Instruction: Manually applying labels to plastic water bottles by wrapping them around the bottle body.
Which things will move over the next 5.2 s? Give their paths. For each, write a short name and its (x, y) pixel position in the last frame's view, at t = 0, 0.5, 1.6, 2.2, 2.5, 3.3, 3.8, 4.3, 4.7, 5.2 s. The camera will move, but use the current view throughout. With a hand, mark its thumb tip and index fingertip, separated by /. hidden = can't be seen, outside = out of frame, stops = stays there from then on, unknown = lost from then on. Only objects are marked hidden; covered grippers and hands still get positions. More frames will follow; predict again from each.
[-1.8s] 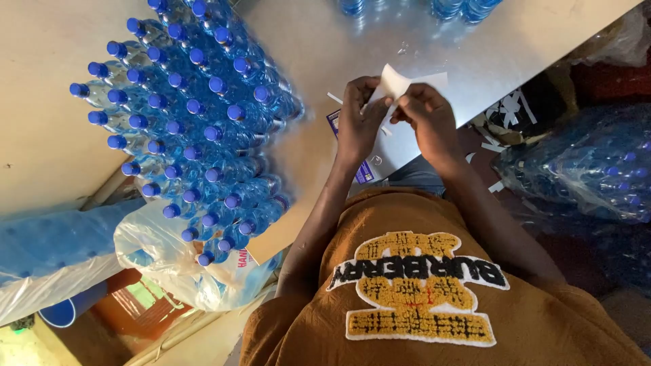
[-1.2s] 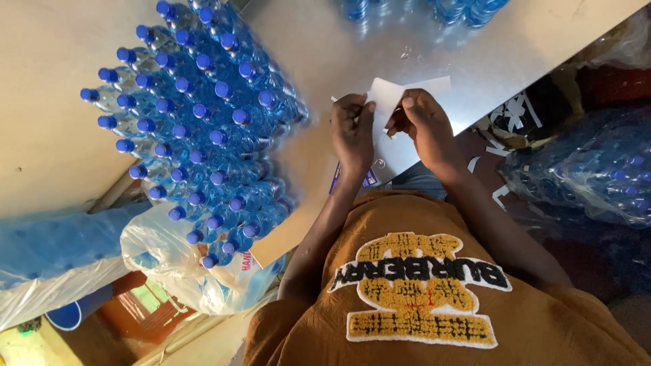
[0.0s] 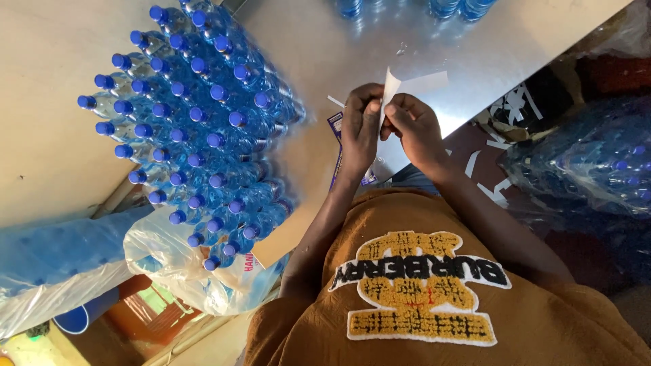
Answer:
purple bottle label: (390, 91) (436, 92) (465, 96) (442, 39) (480, 94) (427, 114) (424, 117) (417, 120) (415, 123) (405, 119)
blue-capped water bottle: hidden hidden hidden hidden hidden (422, 62) (434, 78) (434, 78) (434, 78) (417, 83)
white backing paper strip: (387, 110) (403, 90) hidden hidden hidden hidden hidden hidden hidden hidden
left hand: (376, 103)/(382, 90) (397, 89)/(394, 97) (502, 110)/(512, 110) (454, 92)/(450, 75) (465, 107)/(457, 78) (426, 77)/(408, 76) (414, 104)/(403, 109) (409, 109)/(382, 108) (407, 111)/(377, 111) (387, 115)/(383, 122)
right hand: (384, 108)/(383, 115) (446, 109)/(440, 113) (522, 103)/(519, 98) (484, 141)/(472, 156) (502, 119)/(508, 120) (467, 101)/(467, 104) (451, 113)/(453, 115) (447, 114)/(447, 118) (445, 116)/(445, 120) (430, 99)/(425, 103)

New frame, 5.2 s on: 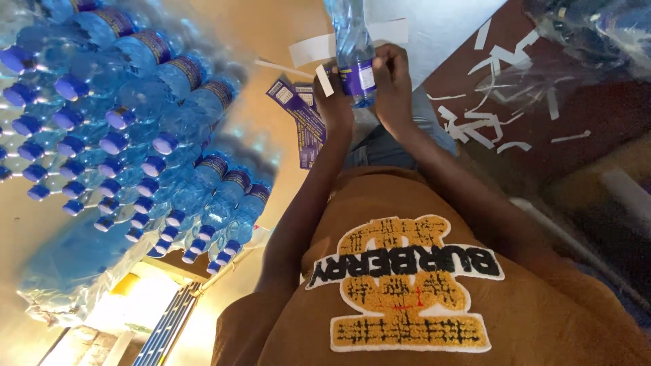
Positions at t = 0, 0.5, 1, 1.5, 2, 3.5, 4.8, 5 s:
purple bottle label: (355, 79) (338, 96) (278, 134) (266, 204) (259, 187) hidden hidden hidden
purple bottle label: (297, 108) (297, 108) (297, 108) (297, 108) hidden (280, 134) (327, 134) (412, 80)
blue-capped water bottle: (352, 46) (342, 62) (299, 91) (290, 167) (252, 127) (201, 157) stops
white backing paper strip: hidden hidden hidden hidden hidden hidden (317, 164) (357, 107)
left hand: (332, 69)/(333, 70) (323, 89)/(322, 86) (296, 130)/(291, 104) (271, 223)/(250, 202) (221, 186)/(231, 160) (230, 153)/(231, 145) (307, 124)/(309, 116) (345, 70)/(337, 74)
right hand: (378, 61)/(375, 59) (338, 49)/(342, 53) (321, 74)/(278, 48) (359, 112)/(264, 134) (244, 181)/(241, 125) (262, 109)/(257, 115) (331, 128)/(334, 124) (437, 121)/(449, 117)

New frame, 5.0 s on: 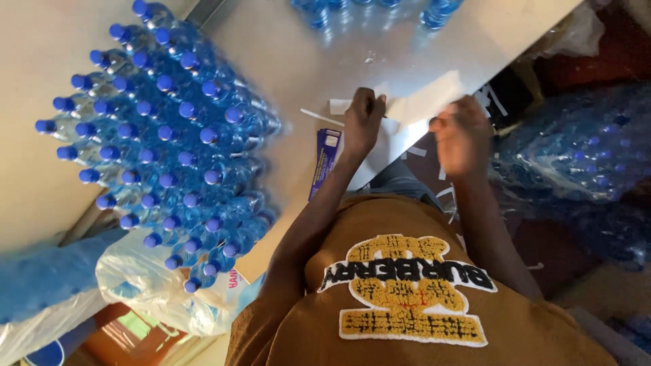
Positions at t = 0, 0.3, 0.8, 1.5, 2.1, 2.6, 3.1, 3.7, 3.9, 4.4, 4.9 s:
purple bottle label: (427, 100) (534, 118) (474, 118) (429, 104) (365, 67) (430, 72) (435, 99) (390, 121) (391, 120) (387, 121) (385, 122)
blue-capped water bottle: (438, 13) (438, 13) (438, 13) (438, 13) (438, 13) (438, 13) (432, 24) (388, 74) (387, 83) stops
white backing paper strip: (384, 127) (425, 138) hidden hidden hidden hidden hidden hidden hidden hidden hidden
left hand: (382, 97)/(374, 103) (421, 147)/(425, 144) (483, 111)/(486, 108) (457, 122)/(454, 117) (361, 54)/(361, 58) (446, 114)/(435, 79) (440, 29)/(429, 10) (404, 116)/(385, 96) (381, 111)/(369, 114) (371, 116)/(353, 121) (370, 116)/(357, 123)
right hand: (447, 108)/(455, 105) (575, 123)/(576, 124) (516, 113)/(496, 110) (461, 112)/(455, 105) (465, 167)/(470, 161) (456, 102)/(462, 102) (479, 108)/(484, 109) (420, 109)/(424, 113) (418, 113)/(423, 115) (411, 109)/(418, 110) (411, 109)/(417, 110)

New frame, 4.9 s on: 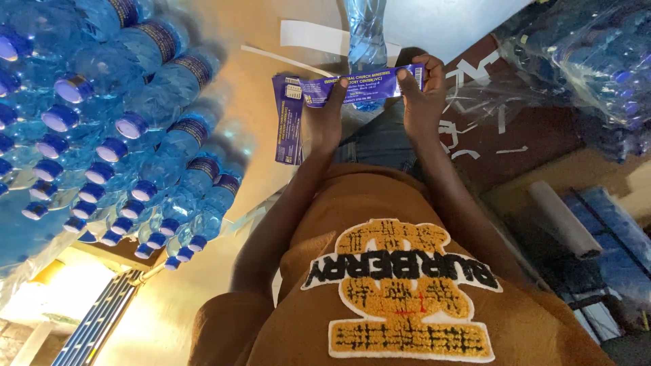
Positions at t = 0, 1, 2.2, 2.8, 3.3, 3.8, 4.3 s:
purple bottle label: (364, 87) (336, 92) (325, 191) hidden hidden hidden hidden
blue-capped water bottle: (366, 43) (335, 52) (374, 142) (212, 138) (190, 139) stops
left hand: (343, 80)/(327, 73) (317, 81)/(321, 76) (301, 191)/(306, 153) (225, 165)/(223, 149) (217, 161)/(211, 147) (232, 143)/(230, 137) (255, 116)/(240, 105)
right hand: (403, 70)/(415, 63) (338, 88)/(344, 49) (435, 94)/(360, 106) (213, 168)/(196, 137) (217, 135)/(204, 125) (275, 92)/(273, 92) (281, 129)/(282, 118)

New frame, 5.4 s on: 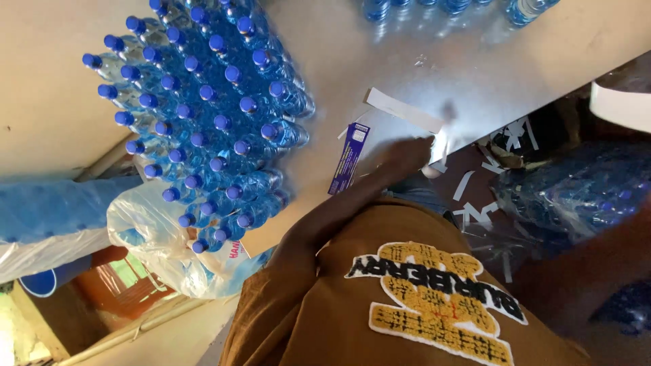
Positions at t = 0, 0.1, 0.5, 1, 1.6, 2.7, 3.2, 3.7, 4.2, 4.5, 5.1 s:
purple bottle label: (614, 130) (640, 131) (477, 137) (424, 84) (432, 80) (435, 126) (401, 119) (402, 140) stops
blue-capped water bottle: (528, 10) (528, 10) (528, 10) (528, 10) (528, 10) (392, 25) (413, 78) (418, 87) (418, 87) (418, 87) (412, 99)
white backing paper strip: (438, 150) (453, 171) hidden hidden hidden hidden hidden hidden hidden hidden hidden
left hand: (430, 160)/(428, 149) (447, 166)/(439, 159) (475, 142)/(476, 142) (430, 101)/(428, 96) (385, 85)/(388, 77) (404, 36)/(387, 30) (420, 130)/(399, 121) (398, 140)/(381, 130) (397, 137)/(379, 127) (399, 123)/(388, 130) (405, 145)/(390, 137)

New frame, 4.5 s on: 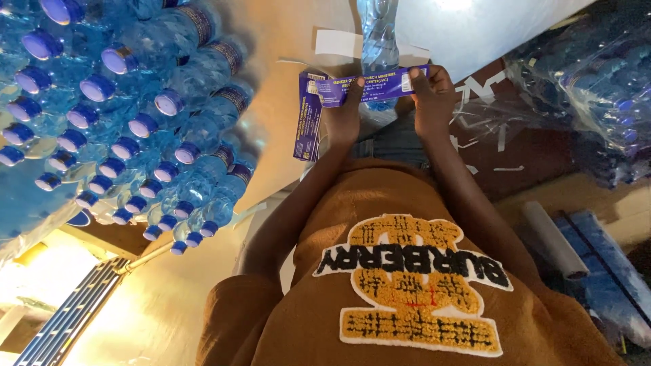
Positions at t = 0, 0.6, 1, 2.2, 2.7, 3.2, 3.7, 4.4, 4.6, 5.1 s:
purple bottle label: (370, 87) (374, 87) (368, 88) (305, 99) (312, 142) (339, 193) (268, 152) hidden hidden hidden
blue-capped water bottle: (378, 46) (375, 49) (372, 51) (336, 67) (336, 113) (365, 159) (276, 127) (228, 109) stops
left hand: (362, 81)/(350, 78) (375, 99)/(355, 82) (375, 100)/(356, 73) (329, 123)/(320, 78) (334, 152)/(297, 128) (315, 173)/(321, 163) (257, 146)/(261, 138) (276, 135)/(279, 127) (276, 137)/(278, 131) (303, 116)/(305, 93)
right hand: (414, 71)/(418, 73) (392, 96)/(402, 70) (389, 84)/(397, 62) (342, 69)/(337, 35) (415, 67)/(326, 74) (438, 102)/(347, 136) (271, 152)/(274, 103) (309, 91)/(314, 75) (312, 73)/(316, 67) (325, 122)/(311, 123)

